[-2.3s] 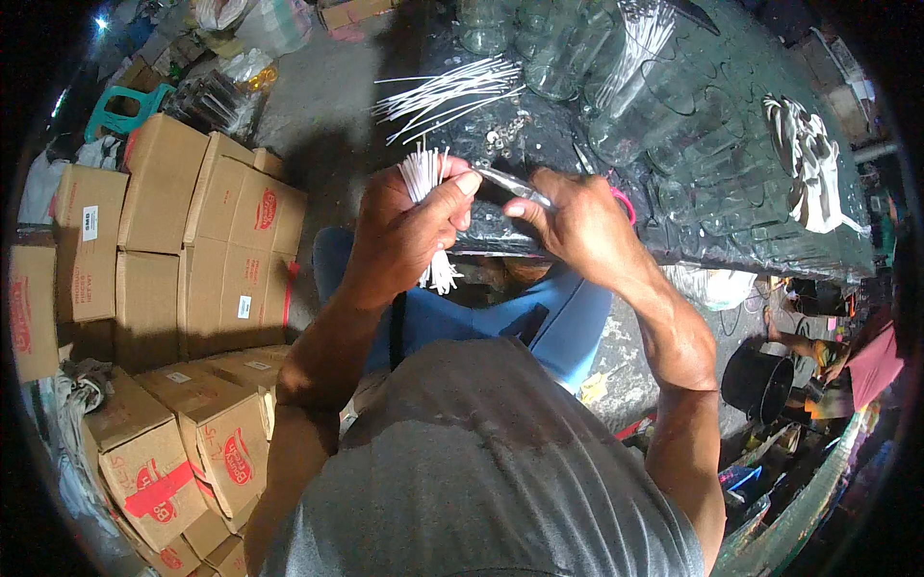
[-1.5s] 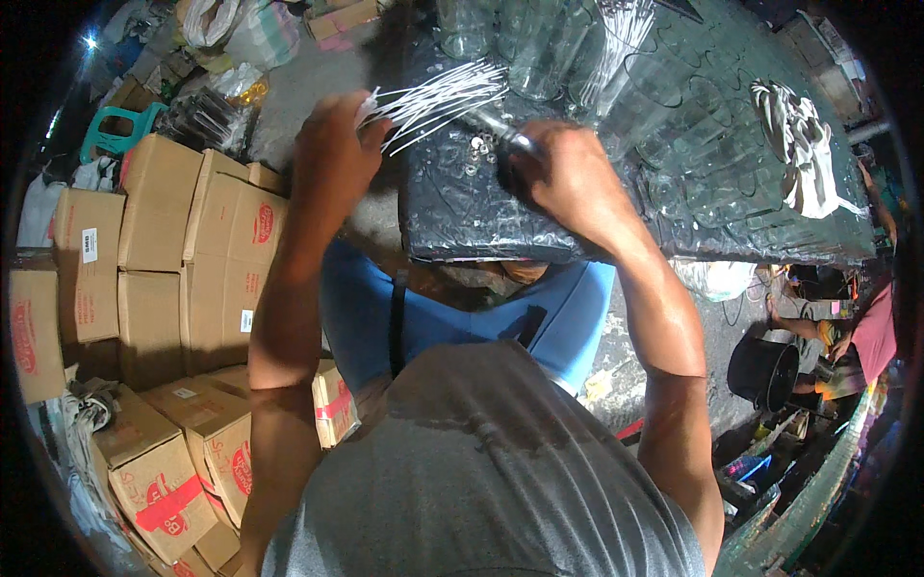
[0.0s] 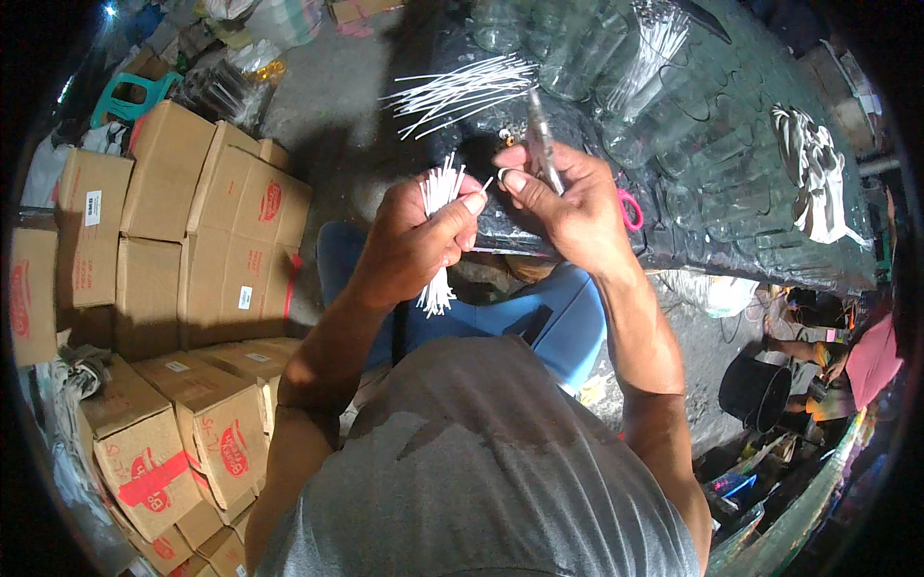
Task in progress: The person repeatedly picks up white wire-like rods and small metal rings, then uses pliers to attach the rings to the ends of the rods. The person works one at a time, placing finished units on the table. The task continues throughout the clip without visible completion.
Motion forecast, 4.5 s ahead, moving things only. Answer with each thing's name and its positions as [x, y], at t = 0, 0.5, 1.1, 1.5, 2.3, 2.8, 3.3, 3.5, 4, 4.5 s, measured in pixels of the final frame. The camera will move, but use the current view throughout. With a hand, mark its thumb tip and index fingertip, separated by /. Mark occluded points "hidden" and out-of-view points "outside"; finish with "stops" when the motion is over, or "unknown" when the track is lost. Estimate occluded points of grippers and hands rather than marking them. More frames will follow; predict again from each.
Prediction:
metal needle-nose pliers: [540, 140] [546, 144] [540, 147] [532, 160] [511, 182] [513, 181] [567, 117] [551, 121] [508, 118] [576, 93]
bundle of white rods: [439, 231] [442, 233] [443, 232] [444, 232] [432, 223] [437, 219] [380, 183] [391, 138] [434, 173] [449, 174]
single white rod: [485, 185] [488, 190] [485, 188] [478, 186] hidden hidden [476, 110] hidden hidden hidden
small metal ring: [502, 175] [493, 180] [489, 179] [483, 180] [464, 166] [469, 162] hidden hidden hidden hidden
left hand: [473, 200]/[482, 197] [480, 200]/[489, 203] [480, 199]/[489, 208] [474, 189]/[483, 201] [463, 179]/[468, 185] [470, 176]/[472, 174] [414, 158]/[408, 157] [426, 117]/[414, 112] [467, 136]/[478, 132] [493, 144]/[489, 131]
right hand: [508, 178]/[502, 163] [502, 181]/[497, 175] [502, 178]/[494, 177] [497, 184]/[494, 176] [514, 210]/[555, 210] [504, 223]/[542, 191] [577, 155]/[588, 141] [559, 150]/[559, 137] [527, 139]/[534, 124] [528, 113]/[524, 117]

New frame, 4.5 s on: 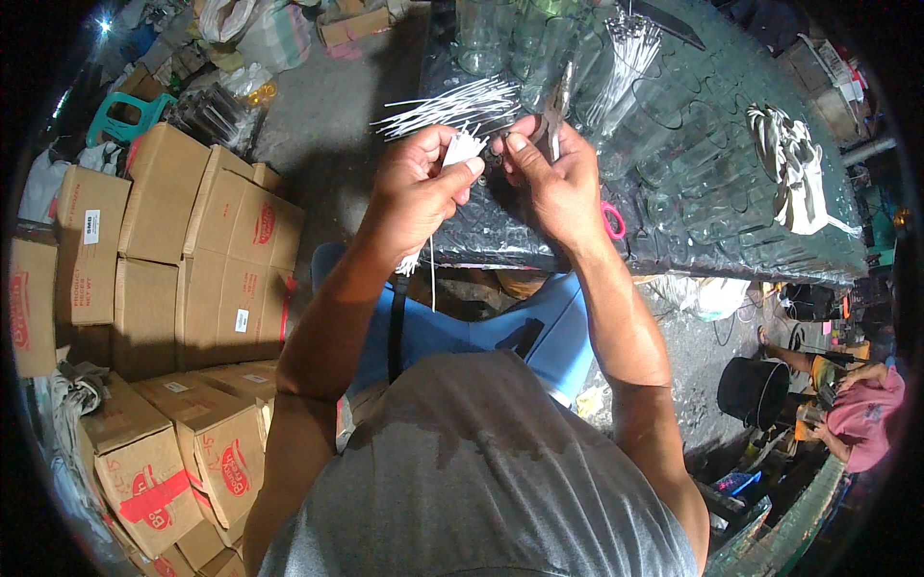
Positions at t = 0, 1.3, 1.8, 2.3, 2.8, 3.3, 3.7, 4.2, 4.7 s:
metal needle-nose pliers: [554, 113] [511, 153] [565, 128] [558, 132] [543, 133] [519, 172] [519, 169] [516, 171] [555, 123]
bundle of white rods: [439, 195] [428, 209] [429, 192] [440, 193] [428, 192] [420, 183] [425, 181] [426, 172] [379, 145]
single white rod: [432, 260] [453, 243] [452, 251] [462, 220] [455, 214] [448, 204] [448, 203] [456, 151] [463, 110]
small metal ring: hidden [482, 190] [498, 156] [497, 156] [485, 156] [467, 141] [472, 146] [472, 149] hidden
left hand: [479, 165]/[474, 153] [466, 180]/[472, 174] [494, 176]/[494, 161] [489, 172]/[495, 159] [478, 167]/[480, 148] [464, 156]/[470, 132] [470, 158]/[476, 140] [471, 159]/[475, 140] [419, 125]/[400, 128]
right hand: [511, 134]/[507, 138] [480, 193]/[477, 192] [512, 149]/[510, 151] [503, 154]/[502, 155] [496, 160]/[502, 155] [523, 203]/[566, 207] [521, 199]/[565, 208] [501, 209]/[539, 196] [557, 153]/[564, 144]

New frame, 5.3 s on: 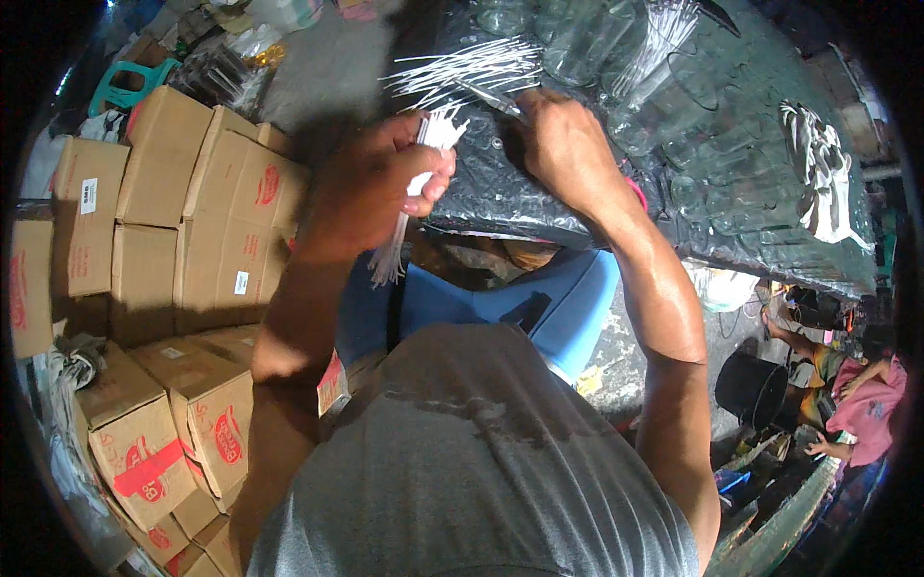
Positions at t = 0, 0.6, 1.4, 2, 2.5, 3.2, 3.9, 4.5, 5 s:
metal needle-nose pliers: [500, 102] [529, 120] [518, 137] [540, 122] [536, 128] [517, 161] [504, 165] [519, 147] [565, 104]
bundle of white rods: [414, 188] [440, 211] [443, 214] [442, 210] [440, 208] [428, 201] [431, 211] [428, 202] [369, 128]
single white rod: hidden hidden [484, 163] [487, 167] [482, 163] [455, 139] [452, 151] [471, 140] [475, 84]
small metal ring: hidden hidden [491, 163] [494, 157] [488, 154] [459, 130] [455, 144] [479, 125] hidden
left hand: [442, 156]/[448, 161] [479, 182]/[479, 179] [480, 171]/[484, 168] [481, 173]/[485, 179] [477, 168]/[482, 176] [455, 146]/[456, 147] [452, 156]/[453, 155] [454, 156]/[461, 158] [403, 111]/[392, 109]
right hand: [530, 131]/[530, 111] [529, 153]/[533, 142] [500, 165]/[497, 160] [502, 156]/[497, 150] [496, 158]/[490, 156] [524, 187]/[572, 198] [508, 198]/[556, 194] [507, 174]/[543, 164] [579, 149]/[578, 132]

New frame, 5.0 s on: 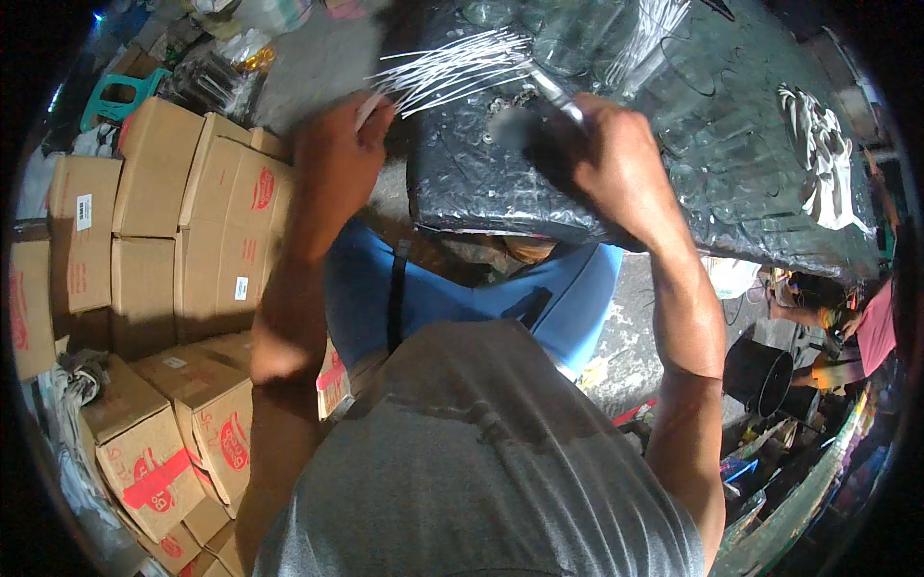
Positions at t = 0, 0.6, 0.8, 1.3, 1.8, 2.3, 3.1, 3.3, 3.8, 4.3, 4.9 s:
metal needle-nose pliers: [556, 95] [474, 123] [476, 117] [547, 113] [543, 117] [522, 143] [507, 165] [568, 159] [541, 177] [503, 174] [511, 167]
bundle of white rods: [357, 130] [420, 208] [428, 215] [441, 210] [441, 210] [441, 214] [435, 209] [432, 210] [414, 214] [423, 215] [432, 206]
single white rod: hidden hidden [470, 168] [480, 163] [480, 158] [472, 160] [453, 140] [450, 139] [436, 143] [448, 157] [458, 114]
small metal ring: hidden hidden hidden [488, 155] [483, 149] [475, 155] [452, 133] [449, 133] [434, 138] [451, 153] [459, 145]
left hand: [390, 111]/[379, 109] [442, 174]/[448, 172] [457, 184]/[462, 171] [476, 167]/[480, 171] [475, 163]/[480, 173] [465, 163]/[472, 166] [445, 144]/[450, 146] [441, 144]/[447, 146] [427, 152]/[434, 152] [445, 164]/[448, 163] [459, 158]/[462, 161]
right hand: [572, 142]/[570, 124] [508, 157]/[504, 130] [513, 147]/[507, 125] [495, 156]/[491, 148] [493, 151]/[487, 149] [487, 162]/[488, 145] [525, 201]/[544, 215] [569, 198]/[538, 207] [536, 213]/[563, 213] [515, 210]/[547, 198] [503, 220]/[538, 180]

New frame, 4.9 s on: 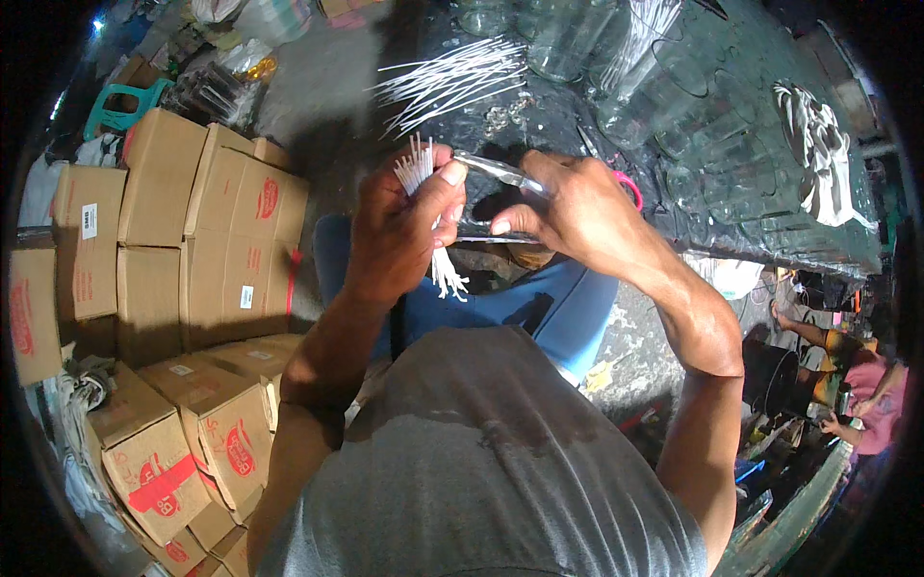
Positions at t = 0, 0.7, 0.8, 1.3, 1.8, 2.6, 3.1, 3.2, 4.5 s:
metal needle-nose pliers: [508, 175] [581, 101] [562, 94] [508, 88] [522, 106] [566, 108] [555, 118] [554, 117] [504, 168]
bundle of white rods: [430, 215] [352, 132] [369, 112] [441, 189] [453, 208] [448, 202] [446, 202] [445, 202] [424, 202]
single white rod: [455, 123] [464, 78] hidden hidden hidden hidden hidden hidden hidden
single white rod: hidden hidden hidden hidden hidden [494, 155] [484, 158] [484, 158] [443, 145]
small metal ring: hidden hidden hidden hidden hidden [503, 150] [488, 148] [488, 148] [446, 144]
left hand: [456, 167]/[459, 170] [380, 110]/[371, 115] [397, 100]/[384, 94] [466, 159]/[482, 157] [488, 174]/[502, 177] [489, 165]/[490, 163] [482, 168]/[484, 172] [480, 167]/[482, 173] [442, 153]/[443, 147]
right hand: [502, 227]/[536, 186] [584, 139]/[590, 126] [576, 144]/[576, 118] [526, 119]/[536, 107] [506, 144]/[508, 144] [514, 149]/[510, 137] [500, 152]/[491, 147] [499, 152]/[491, 148] [512, 193]/[555, 198]

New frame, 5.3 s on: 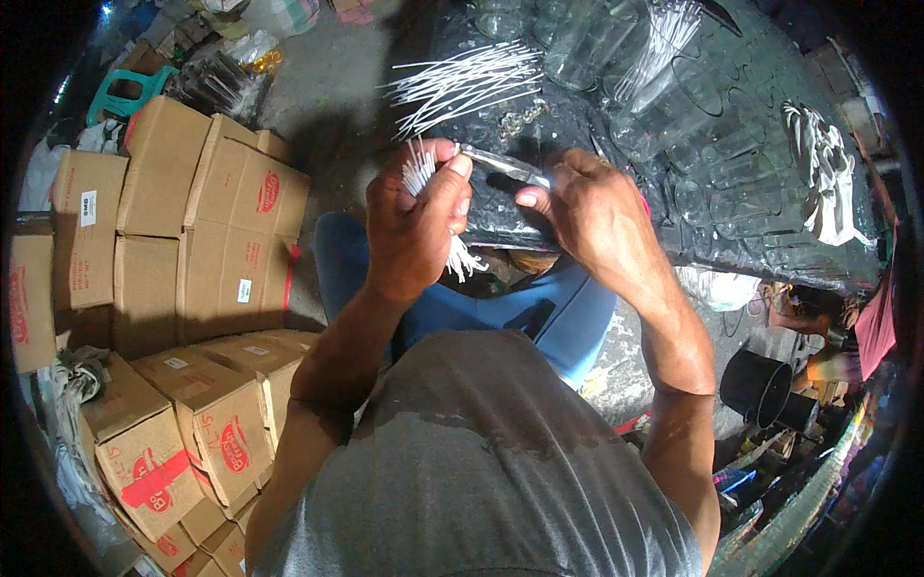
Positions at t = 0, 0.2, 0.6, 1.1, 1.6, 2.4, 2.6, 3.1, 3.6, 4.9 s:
metal needle-nose pliers: [515, 169] [513, 171] [533, 154] [578, 102] [532, 80] [566, 151] [564, 163] [541, 179] [530, 191] [591, 100]
bundle of white rods: [439, 208] [440, 207] [434, 208] [372, 136] [402, 193] [452, 227] [453, 229] [441, 225] [441, 222] [373, 135]
single white rod: [459, 151] [457, 148] [482, 149] [476, 86] hidden hidden hidden hidden hidden hidden
single white rod: hidden hidden hidden hidden [450, 160] [499, 186] [499, 188] [478, 173] [478, 173] [478, 78]
small metal ring: [461, 147] [459, 144] [497, 131] hidden hidden hidden hidden hidden hidden hidden
small metal ring: hidden hidden hidden hidden hidden [504, 179] [504, 181] [480, 166] [481, 167] hidden
left hand: [461, 161]/[458, 155] [461, 160]/[458, 155] [459, 171]/[460, 166] [402, 118]/[400, 115] [439, 166]/[445, 172] [495, 192]/[501, 198] [493, 194]/[502, 200] [473, 179]/[481, 180] [475, 176]/[482, 182] [398, 122]/[392, 121]
right hand: [521, 200]/[562, 194] [507, 221]/[557, 192] [515, 190]/[558, 176] [599, 139]/[601, 135] [559, 114]/[564, 104] [515, 182]/[509, 179] [516, 187]/[512, 179] [539, 201]/[586, 213] [534, 218]/[572, 222] [598, 140]/[607, 141]

